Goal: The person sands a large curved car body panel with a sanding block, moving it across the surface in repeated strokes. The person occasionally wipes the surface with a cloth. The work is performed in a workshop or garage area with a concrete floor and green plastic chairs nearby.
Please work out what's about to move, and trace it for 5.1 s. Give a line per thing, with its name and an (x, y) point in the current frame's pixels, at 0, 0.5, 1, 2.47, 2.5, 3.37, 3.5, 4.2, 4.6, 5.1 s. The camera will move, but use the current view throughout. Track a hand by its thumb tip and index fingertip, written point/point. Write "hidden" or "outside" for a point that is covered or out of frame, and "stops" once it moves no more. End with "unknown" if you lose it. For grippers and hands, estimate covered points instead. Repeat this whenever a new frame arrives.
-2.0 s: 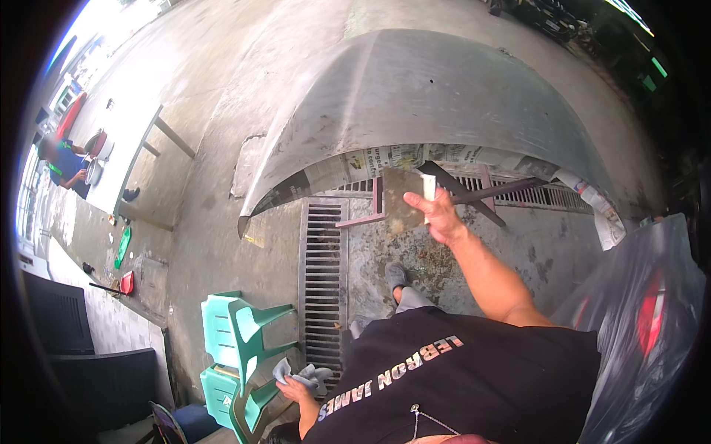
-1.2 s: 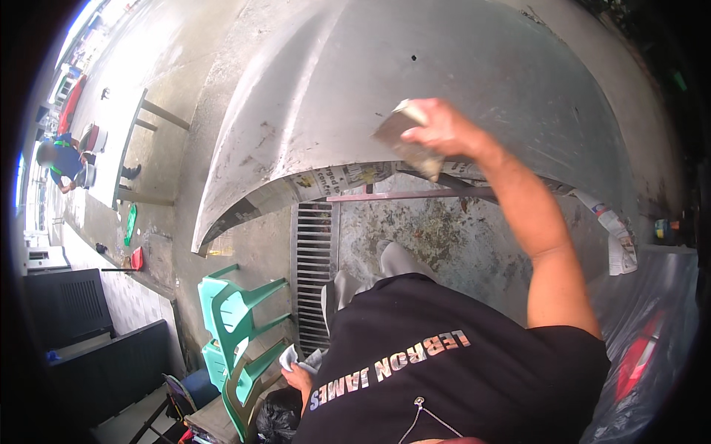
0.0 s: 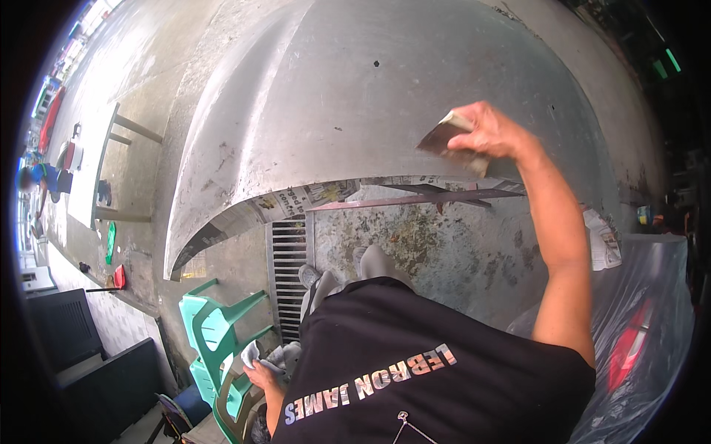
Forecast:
wide metal scraper with white grip: (453, 142) (450, 155) (444, 152) (439, 147) (442, 146) (449, 142) (457, 118) (461, 129) (455, 149) (457, 138)
light gray cloth rag: (268, 356) (271, 361) (272, 362) (283, 378) (283, 377) (280, 368) (281, 368) (280, 365) stops
left hand: (252, 360)/(245, 364) (257, 365)/(250, 369) (259, 365)/(253, 369) (272, 380)/(267, 385) (272, 380)/(267, 384) (268, 370)/(260, 374) (269, 370)/(261, 373) (268, 366)/(260, 370) stops
right hand: (458, 146)/(451, 136) (456, 157)/(453, 147) (448, 155)/(446, 139) (444, 142)/(436, 128) (444, 145)/(438, 132) (452, 140)/(451, 127) (456, 124)/(454, 114) (458, 139)/(455, 124) (457, 145)/(457, 132) (456, 144)/(455, 130)

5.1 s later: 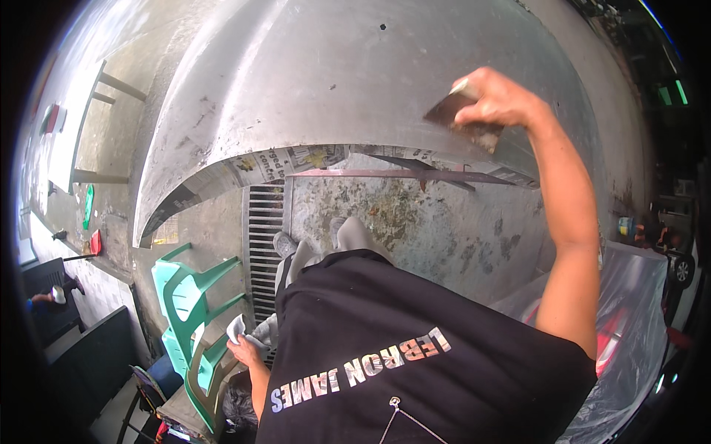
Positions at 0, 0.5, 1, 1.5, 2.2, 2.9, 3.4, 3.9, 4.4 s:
wide metal scraper with white grip: (462, 115) (464, 111) (452, 130) (463, 131) (468, 117) (363, 70) (336, 59) (338, 85) (336, 83)
light gray cloth rag: (249, 332) (249, 333) (247, 332) (245, 329) (247, 329) (253, 328) (266, 347) stops
left hand: (236, 334)/(228, 338) (235, 335)/(226, 339) (234, 333)/(225, 336) (232, 332)/(223, 335) (234, 330)/(223, 332) (239, 328)/(229, 332) (256, 351)/(247, 357) stops
right hand: (460, 122)/(460, 107) (461, 117)/(461, 104) (457, 132)/(463, 120) (468, 129)/(468, 118) (463, 124)/(464, 113) (354, 72)/(360, 52) (327, 63)/(327, 51) (332, 83)/(329, 69) (331, 85)/(330, 72)

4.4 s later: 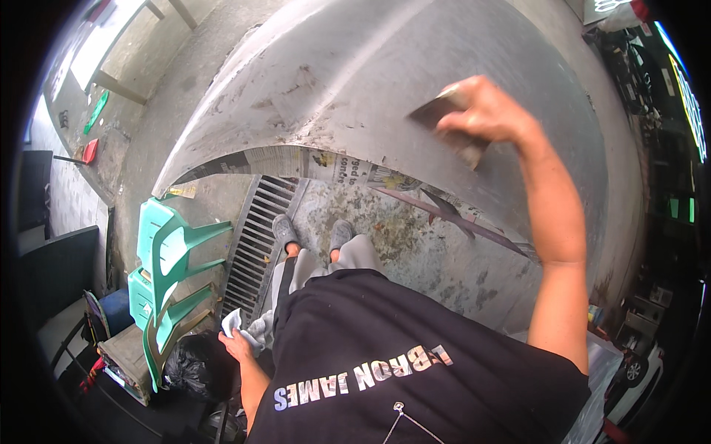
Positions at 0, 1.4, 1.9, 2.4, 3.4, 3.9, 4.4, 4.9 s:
wide metal scraper with white grip: (448, 124) (460, 122) (450, 132) (437, 140) (401, 143) (417, 126) (384, 134) (377, 130)
light gray cloth rag: (244, 329) (248, 314) (248, 313) (247, 311) (246, 311) (248, 310) (243, 314) (244, 316)
left hand: (233, 328)/(219, 330) (237, 316)/(219, 318) (236, 315)/(218, 317) (235, 312)/(216, 313) (236, 311)/(215, 312) (237, 311)/(217, 313) (232, 315)/(214, 316) (234, 318)/(215, 321)
right hand: (444, 125)/(445, 110) (461, 119)/(468, 112) (455, 128)/(453, 116) (439, 142)/(439, 126) (403, 141)/(398, 122) (419, 124)/(419, 114) (384, 129)/(386, 114) (376, 127)/(376, 111)

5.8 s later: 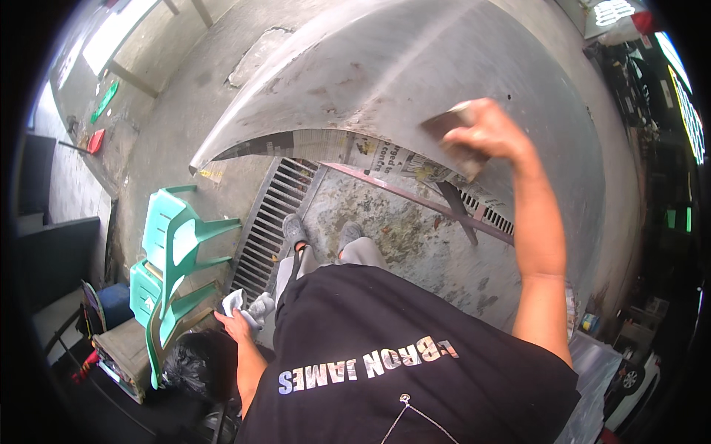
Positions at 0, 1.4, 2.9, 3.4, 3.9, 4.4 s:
wide metal scraper with white grip: (455, 139) (450, 185) (356, 152) (361, 143) (273, 152) (345, 141)
light gray cloth rag: (246, 306) (174, 260) (188, 271) stops
left hand: (234, 308)/(213, 311) (170, 261)/(151, 251) (181, 272)/(165, 265) stops
right hand: (451, 139)/(447, 128) (458, 184)/(461, 180) (352, 149)/(359, 145) (356, 140)/(357, 141) (268, 150)/(282, 161) (353, 138)/(357, 133)

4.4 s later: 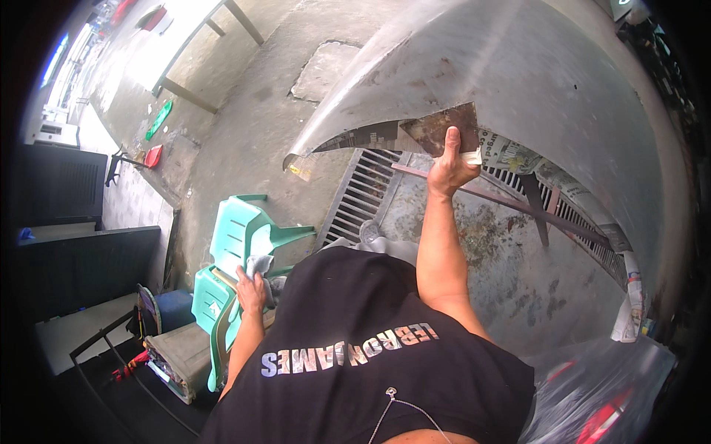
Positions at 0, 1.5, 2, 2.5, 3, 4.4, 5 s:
wide metal scraper with white grip: (447, 132) (392, 128) (377, 132) (372, 131) (342, 143) (471, 54) (437, 24)
right hand: (455, 128)/(457, 124) (395, 127)/(398, 128) (380, 129)/(388, 136) (366, 131)/(380, 146) (340, 142)/(356, 156) (475, 42)/(479, 31) (426, 11)/(439, 3)

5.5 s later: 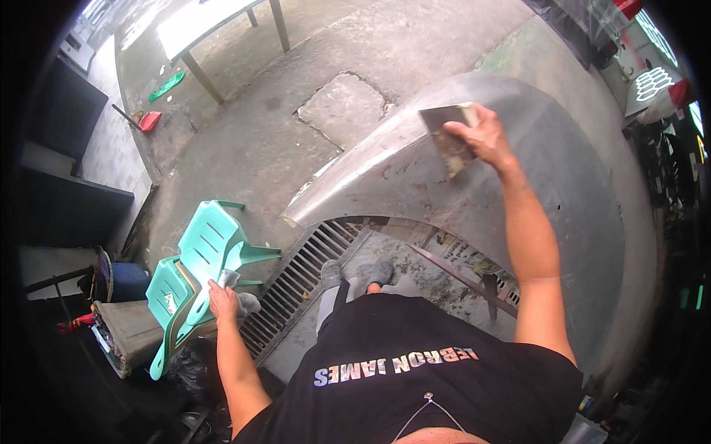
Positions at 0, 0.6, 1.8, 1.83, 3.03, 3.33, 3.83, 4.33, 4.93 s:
wide metal scraper with white grip: (449, 135) (444, 139) (466, 182) (474, 177) (469, 217) (466, 218) (459, 216) (465, 191) (510, 214)
right hand: (449, 123)/(457, 119) (439, 130)/(443, 124) (462, 191)/(464, 180) (465, 189)/(467, 178) (465, 224)/(471, 210) (467, 217)/(477, 206) (461, 218)/(465, 202) (459, 200)/(458, 191) (512, 204)/(518, 197)

